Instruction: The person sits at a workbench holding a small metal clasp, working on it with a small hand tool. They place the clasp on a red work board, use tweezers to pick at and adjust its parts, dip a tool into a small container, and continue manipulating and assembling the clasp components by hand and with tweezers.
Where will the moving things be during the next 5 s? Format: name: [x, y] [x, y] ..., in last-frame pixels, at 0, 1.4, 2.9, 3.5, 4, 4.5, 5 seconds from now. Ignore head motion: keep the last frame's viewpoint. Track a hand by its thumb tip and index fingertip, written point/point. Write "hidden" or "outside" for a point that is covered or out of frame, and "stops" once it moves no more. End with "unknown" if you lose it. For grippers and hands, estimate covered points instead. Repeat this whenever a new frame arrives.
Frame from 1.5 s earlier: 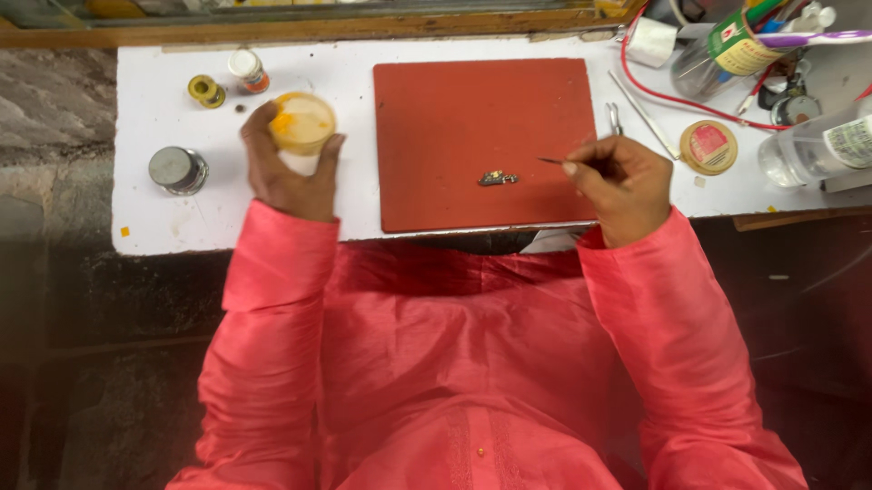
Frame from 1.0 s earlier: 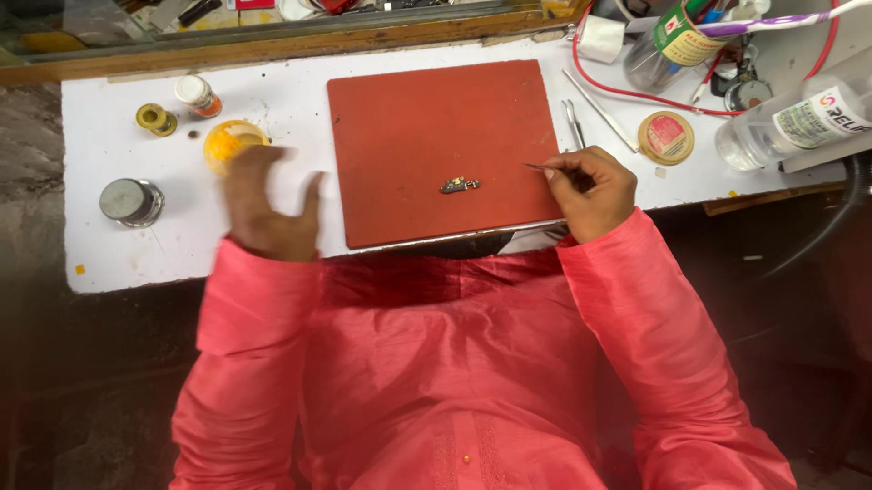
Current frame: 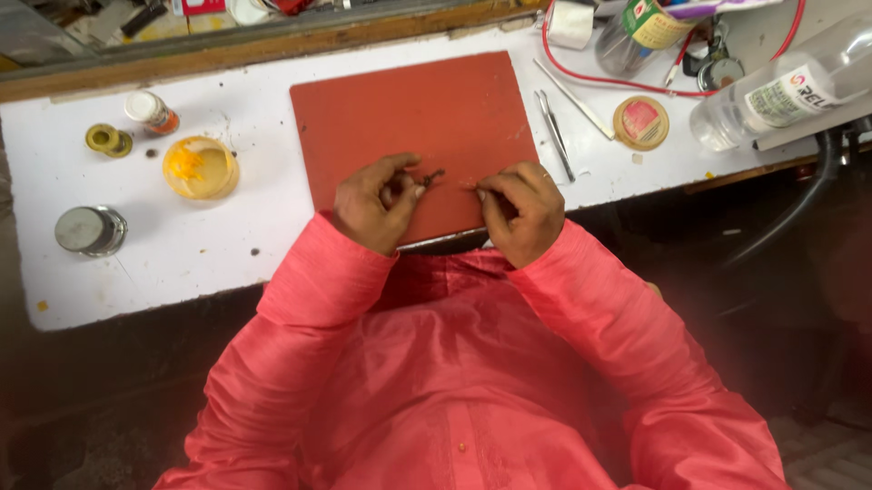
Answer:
thin needle-like hand tool: [474, 188] [454, 195] stops
left hand: [416, 189]/[413, 166] [422, 193]/[421, 185] stops
right hand: [486, 190]/[484, 183] [470, 195]/[463, 190] [468, 192]/[463, 189] [465, 191]/[460, 187] [465, 190]/[460, 185] [464, 187]/[454, 177] [463, 192]/[461, 189]

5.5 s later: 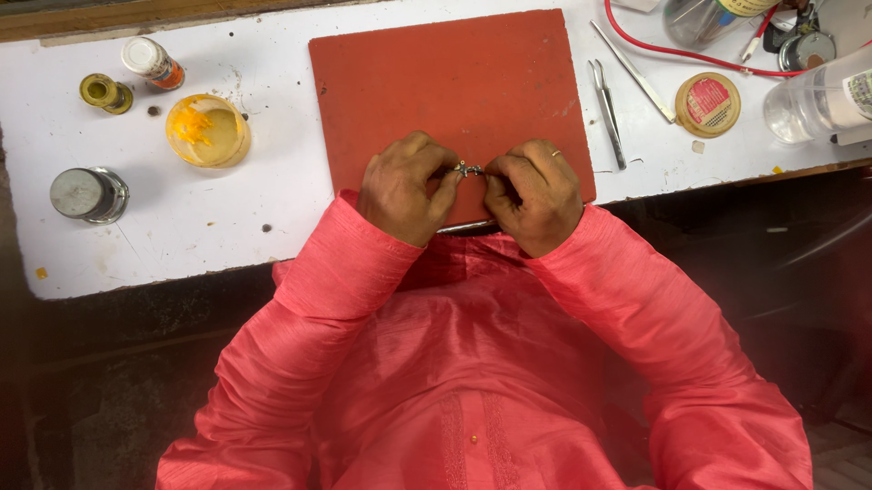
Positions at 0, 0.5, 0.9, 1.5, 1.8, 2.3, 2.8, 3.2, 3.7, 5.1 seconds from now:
small metal clasp: [467, 170] [465, 168] [466, 168] [467, 167] [467, 168] [465, 166] [447, 135] [445, 140] [457, 148] [447, 163]
thin needle-like hand tool: [485, 173] hidden hidden hidden hidden [487, 169] [501, 147] [495, 147] [488, 149] [486, 153]
left hand: [457, 173]/[452, 169] [455, 174]/[450, 170] [454, 175]/[451, 169] [454, 173]/[451, 167] [454, 172]/[453, 167] [452, 169]/[445, 163] [447, 152]/[442, 130] [452, 159]/[445, 118] [443, 147]/[437, 143] [438, 186]/[438, 149]
right hand: [496, 172]/[494, 169] [496, 171]/[492, 166] [496, 170]/[493, 165] [492, 173]/[493, 169] [495, 170]/[493, 167] [498, 167]/[499, 164] [506, 152]/[514, 149] [500, 157]/[502, 142] [493, 160]/[493, 146] [497, 158]/[497, 149]

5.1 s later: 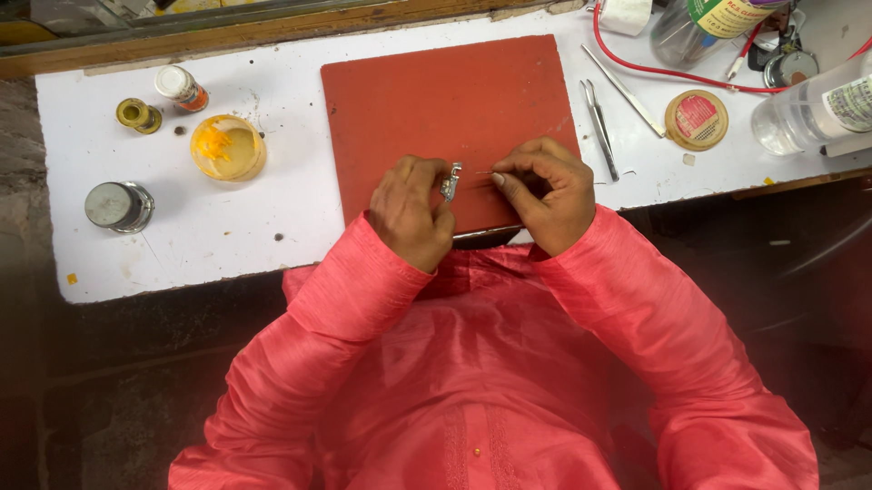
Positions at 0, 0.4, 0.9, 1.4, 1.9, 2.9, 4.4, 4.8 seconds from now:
small metal clasp: [451, 181] [460, 185] [459, 189] [472, 186] stops
left hand: [443, 202]/[443, 168] [457, 198]/[447, 187] [451, 196]/[446, 188] [456, 187]/[459, 180] stops

